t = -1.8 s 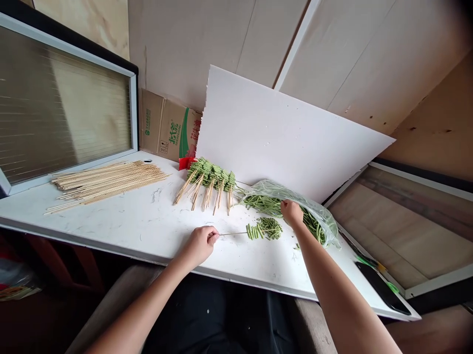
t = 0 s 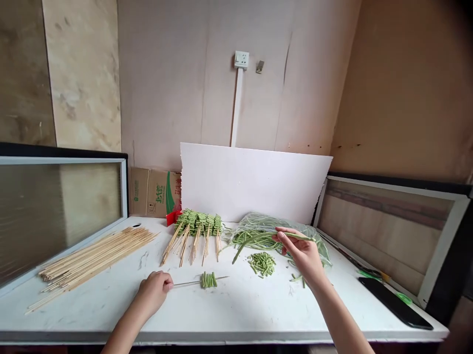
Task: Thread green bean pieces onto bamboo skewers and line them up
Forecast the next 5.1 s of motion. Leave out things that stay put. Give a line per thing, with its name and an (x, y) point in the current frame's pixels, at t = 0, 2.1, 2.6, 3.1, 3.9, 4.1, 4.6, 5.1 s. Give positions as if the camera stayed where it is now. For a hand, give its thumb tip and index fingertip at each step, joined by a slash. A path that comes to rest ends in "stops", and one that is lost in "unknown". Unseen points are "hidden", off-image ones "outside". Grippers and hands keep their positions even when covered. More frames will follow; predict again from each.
long green bean: (296, 236) (250, 270) (249, 272) (252, 273) (232, 286) (231, 285) (227, 296) (219, 296)
right hand: (279, 235)/(275, 231) (256, 276)/(247, 260) (255, 276)/(247, 261) (256, 278)/(245, 264) (251, 298)/(252, 292) (250, 298)/(250, 293) (247, 303)/(247, 295) (247, 306)/(245, 297)

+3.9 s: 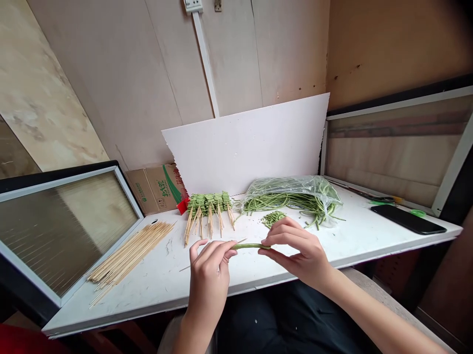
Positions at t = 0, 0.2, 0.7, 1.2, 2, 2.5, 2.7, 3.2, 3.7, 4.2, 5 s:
long green bean: (244, 246) (244, 246) (241, 255) (233, 257) (237, 263) (240, 265) (233, 260) (234, 265) (233, 267) (234, 264) (232, 270)
left hand: (227, 249)/(238, 244) (225, 248)/(237, 243) (248, 255)/(252, 249) (243, 256)/(251, 250) (252, 261)/(255, 267) (251, 262)/(254, 267) (246, 257)/(250, 260) (252, 261)/(257, 262) (247, 260)/(260, 261) (246, 258)/(257, 262) (254, 256)/(255, 257)
right hand: (263, 250)/(262, 245) (262, 251)/(260, 247) (260, 255)/(258, 249) (260, 258)/(256, 251) (258, 270)/(259, 268) (259, 273)/(259, 268) (255, 267)/(250, 258) (263, 252)/(258, 260) (260, 255)/(260, 264) (257, 258)/(257, 262) (257, 255)/(251, 256)

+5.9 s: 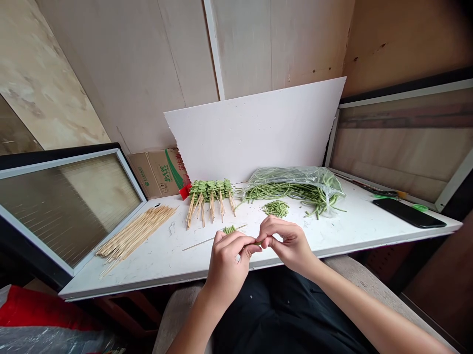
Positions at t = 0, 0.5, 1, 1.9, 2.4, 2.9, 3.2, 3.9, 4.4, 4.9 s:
long green bean: (237, 251) (230, 254) (236, 255) (239, 251) (239, 254) (240, 257) (242, 243) (254, 237) (249, 244) (250, 252)
green bean tip: hidden hidden (263, 244) (278, 209) (287, 214) hidden hidden hidden hidden hidden
left hand: (256, 242)/(259, 247) (247, 240)/(258, 252) (253, 243)/(262, 255) (243, 230)/(252, 240) (242, 229)/(251, 241) (246, 230)/(253, 241) (250, 231)/(248, 225) (259, 237)/(255, 236) (260, 241)/(261, 240) (255, 251)/(265, 262)
right hand: (260, 239)/(258, 243) (261, 240)/(257, 244) (264, 239)/(261, 243) (276, 209)/(277, 209) (284, 214)/(287, 217) (287, 201)/(283, 200) (273, 213)/(265, 210) (267, 230)/(267, 225) (264, 235)/(260, 239) (263, 246)/(265, 254)

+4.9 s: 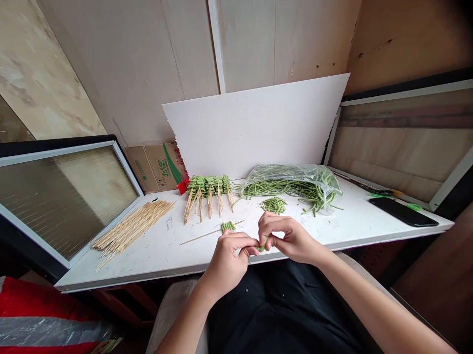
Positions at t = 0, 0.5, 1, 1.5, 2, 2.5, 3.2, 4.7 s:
long green bean: (247, 247) (247, 247) (248, 262) (241, 237) (245, 241) (246, 236) (247, 242) (248, 248)
short green bean piece: hidden (266, 239) (280, 212) (272, 227) stops
left hand: (252, 245)/(261, 256) (257, 244)/(266, 252) (261, 257)/(271, 269) (248, 233)/(255, 222) (256, 240)/(253, 224) (254, 235)/(253, 233) (251, 242)/(259, 245) (264, 244)/(264, 246)
right hand: (260, 241)/(262, 248) (267, 237)/(266, 241) (271, 214)/(272, 215) (272, 210)/(268, 209) (256, 245)/(252, 240) (257, 240)/(254, 233) (258, 237)/(260, 243) (272, 222)/(272, 225)

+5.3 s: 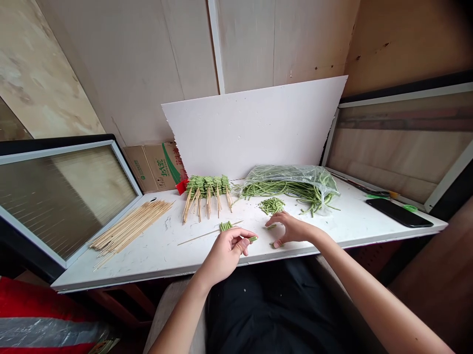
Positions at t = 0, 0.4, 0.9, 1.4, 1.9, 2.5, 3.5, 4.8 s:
long green bean: (244, 241) (244, 242) (244, 240) (222, 230) (238, 241) (239, 237) (243, 249) (236, 237)
left hand: (252, 237)/(257, 237) (254, 238)/(257, 238) (254, 238)/(256, 235) (226, 229)/(229, 227) (244, 240)/(244, 237) (246, 236)/(246, 234) (245, 250)/(255, 259) (249, 237)/(251, 239)
right hand: (274, 246)/(267, 228) (276, 241)/(276, 239) (278, 231)/(275, 230) (261, 229)/(260, 226) (246, 249)/(241, 239) (250, 236)/(248, 233) (252, 244)/(253, 251) (256, 231)/(251, 238)

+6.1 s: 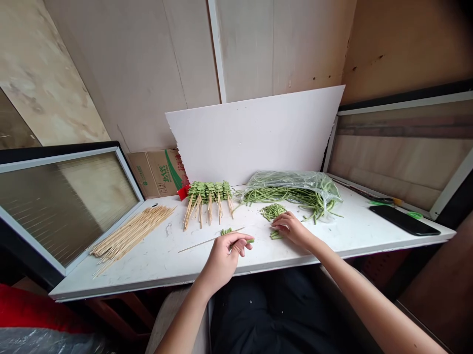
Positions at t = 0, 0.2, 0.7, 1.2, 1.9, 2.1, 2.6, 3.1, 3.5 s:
long green bean: (241, 242) (241, 239) (242, 242) (242, 238) (245, 251) (246, 253) (246, 254) (248, 249) (250, 250)
short green bean piece: hidden hidden hidden hidden hidden (257, 250) (284, 215) (275, 227) (275, 228)
left hand: (248, 236)/(254, 238) (247, 236)/(253, 235) (250, 240)/(249, 231) (248, 239)/(251, 237) (246, 252)/(259, 257) (251, 249)/(260, 258) (251, 248)/(258, 257) (253, 246)/(260, 249) (255, 246)/(261, 249)
right hand: (275, 224)/(271, 226) (272, 218)/(268, 218) (254, 239)/(250, 237) (253, 240)/(250, 237) (254, 247)/(256, 251) (260, 251)/(259, 252) (283, 215)/(281, 217) (273, 224)/(270, 226) (276, 224)/(272, 227)

